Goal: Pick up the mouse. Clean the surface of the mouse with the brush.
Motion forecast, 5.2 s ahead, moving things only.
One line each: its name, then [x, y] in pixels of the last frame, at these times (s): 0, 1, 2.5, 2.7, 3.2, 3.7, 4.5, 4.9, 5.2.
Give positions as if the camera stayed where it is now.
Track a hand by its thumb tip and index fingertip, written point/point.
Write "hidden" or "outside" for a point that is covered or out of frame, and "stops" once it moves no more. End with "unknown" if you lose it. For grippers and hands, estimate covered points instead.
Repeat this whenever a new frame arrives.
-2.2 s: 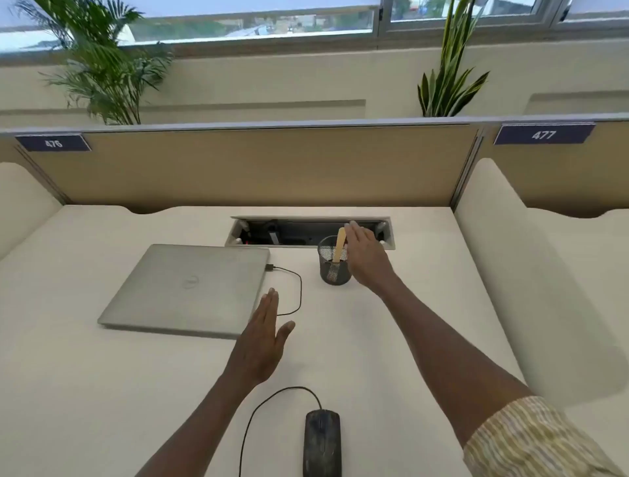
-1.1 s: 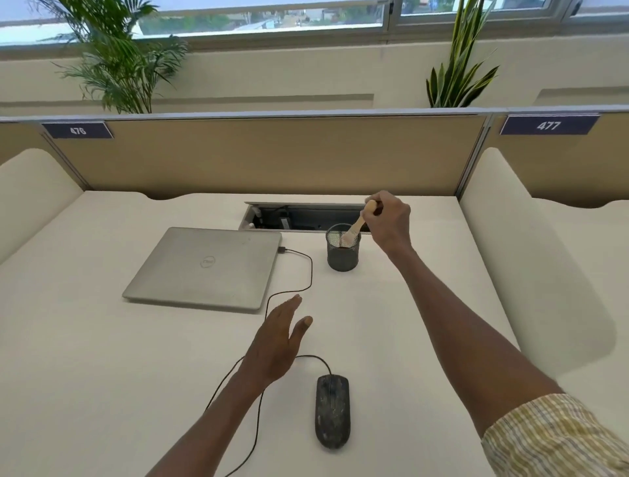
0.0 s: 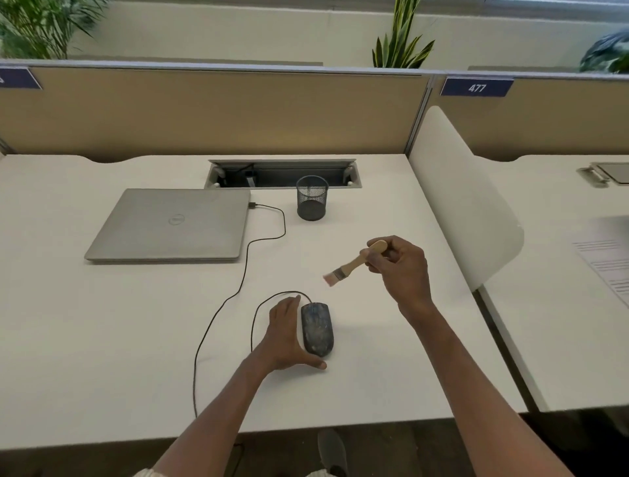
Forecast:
small wooden-handled brush: [354, 264] [374, 310] outside outside outside outside outside outside outside
dark wired computer mouse: [316, 329] [315, 330] outside outside outside outside outside outside outside
left hand: [330, 363]/[295, 297] [324, 368]/[302, 311] outside outside outside outside outside outside outside
right hand: [366, 253]/[368, 248] [392, 295]/[392, 294] outside/[330, 465] outside outside outside outside outside outside

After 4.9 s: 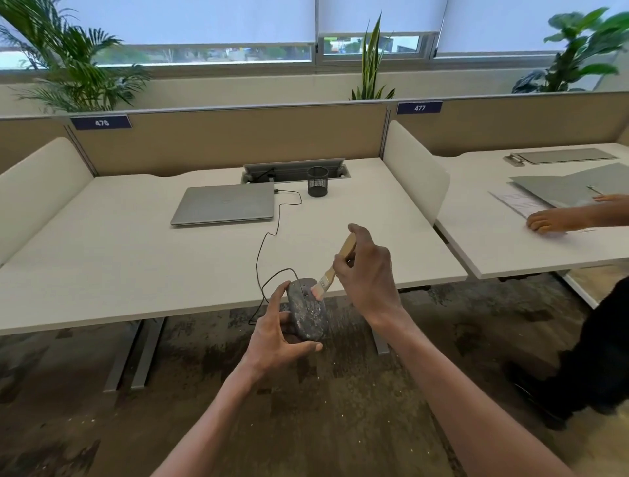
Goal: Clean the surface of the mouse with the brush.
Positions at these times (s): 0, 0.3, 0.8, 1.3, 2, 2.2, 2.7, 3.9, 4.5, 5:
small wooden-handled brush: [334, 267] [330, 271] [336, 271] [346, 267] [336, 273] [326, 273] [328, 287] [341, 261] [340, 272] [331, 283]
dark wired computer mouse: [307, 309] [307, 308] [305, 314] [306, 313] [309, 308] [308, 304] [303, 306] [298, 305] [294, 292] [290, 294]
left hand: [323, 347]/[290, 278] [322, 345]/[290, 276] [321, 354]/[289, 283] [321, 352]/[290, 282] [326, 348]/[293, 279] [325, 344]/[292, 275] [322, 343]/[288, 277] [315, 342]/[282, 277] [310, 328]/[277, 267] [307, 328]/[273, 269]
right hand: [338, 254]/[352, 221] [335, 258]/[350, 225] [344, 258]/[361, 227] [353, 254]/[370, 227] [338, 261]/[355, 226] [329, 262]/[346, 228] [329, 276]/[345, 240] [352, 256]/[357, 239] [362, 267]/[353, 258] [335, 272]/[341, 258]

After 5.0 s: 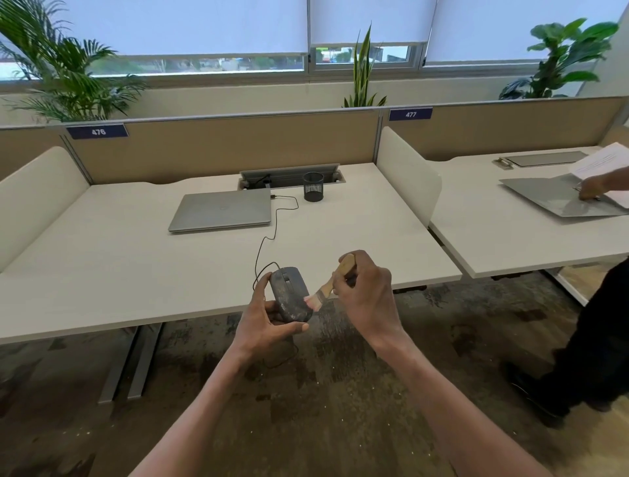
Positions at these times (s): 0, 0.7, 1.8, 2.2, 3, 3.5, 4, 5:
small wooden-handled brush: [331, 281] [335, 271] [319, 298] [314, 299] [330, 291] [328, 287] [321, 257] [311, 292]
dark wired computer mouse: [291, 294] [290, 296] [280, 285] [281, 285] [281, 289] [281, 294] [288, 304] [274, 286]
left hand: [309, 326]/[274, 270] [307, 330]/[274, 273] [299, 316]/[262, 267] [300, 316]/[264, 268] [300, 320]/[266, 269] [297, 329]/[266, 272] [301, 339]/[277, 277] [291, 318]/[258, 266]
right hand: [335, 271]/[341, 257] [347, 269]/[348, 257] [334, 299]/[327, 293] [329, 303]/[317, 296] [344, 292]/[343, 281] [347, 284]/[339, 274] [338, 254]/[330, 246] [325, 283]/[315, 284]

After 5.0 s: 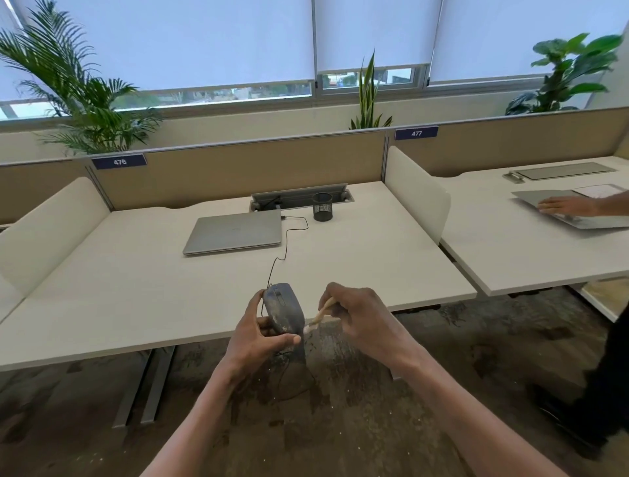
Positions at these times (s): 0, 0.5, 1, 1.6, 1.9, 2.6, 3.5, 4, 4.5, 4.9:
small wooden-handled brush: [320, 315] [313, 318] [315, 315] [317, 310] [313, 296] [304, 310] [318, 334] [320, 349] [318, 344] [285, 339]
dark wired computer mouse: [284, 309] [282, 309] [279, 308] [286, 333] [287, 344] [291, 351] [291, 356] [293, 365] [279, 374] [275, 368]
left hand: [302, 341]/[268, 288] [301, 343]/[266, 290] [299, 341]/[264, 289] [302, 369]/[272, 305] [300, 379]/[272, 315] [302, 389]/[277, 320] [306, 378]/[250, 355] [303, 385]/[250, 375] [285, 398]/[248, 372] [278, 389]/[247, 364]
right hand: [334, 306]/[324, 307] [325, 315]/[318, 315] [333, 313]/[321, 310] [334, 301]/[325, 298] [322, 293]/[317, 290] [295, 318]/[294, 322] [313, 337]/[312, 337] [317, 347]/[317, 347] [316, 336]/[316, 334] [292, 334]/[287, 333]

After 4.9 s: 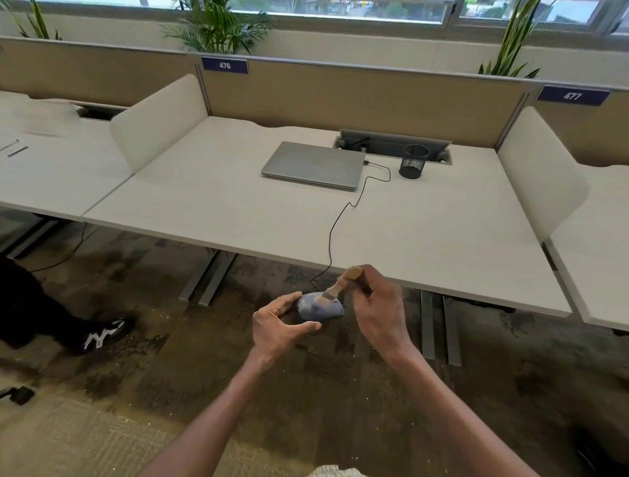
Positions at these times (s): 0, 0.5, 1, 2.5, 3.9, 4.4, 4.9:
small wooden-handled brush: [340, 284] [306, 283] [303, 280] [317, 264] [321, 255] [328, 264] [333, 263]
left hand: [318, 326]/[296, 294] [329, 331]/[303, 294] [324, 331]/[291, 287] [317, 323]/[301, 287] [323, 328]/[304, 290] [315, 333]/[295, 297] [313, 344]/[299, 303]
right hand: [348, 282]/[344, 280] [305, 273]/[303, 263] [300, 264]/[300, 249] [320, 247]/[324, 237] [327, 240]/[330, 236] [334, 251]/[336, 235] [348, 250]/[343, 235]

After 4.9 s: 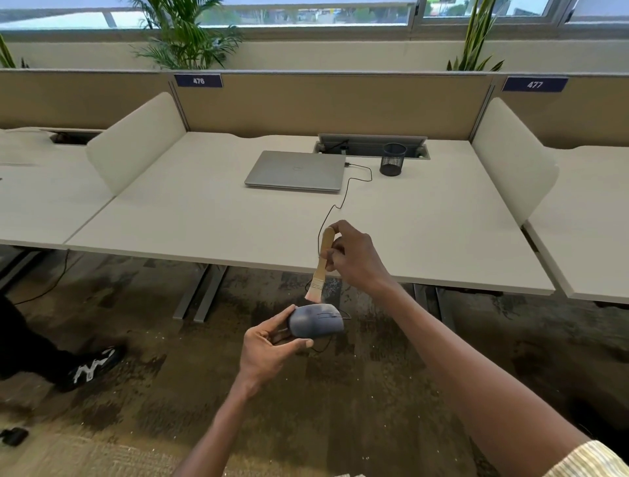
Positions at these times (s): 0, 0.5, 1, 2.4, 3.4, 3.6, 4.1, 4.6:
small wooden-handled brush: [321, 266] [318, 268] [322, 269] [338, 270] [344, 272] [338, 265] [328, 266] [308, 267]
right hand: [335, 251]/[329, 237] [325, 253]/[322, 238] [327, 255]/[325, 240] [351, 255]/[343, 245] [362, 258]/[349, 250] [359, 255]/[345, 244] [344, 251]/[332, 238] [315, 249]/[321, 244]

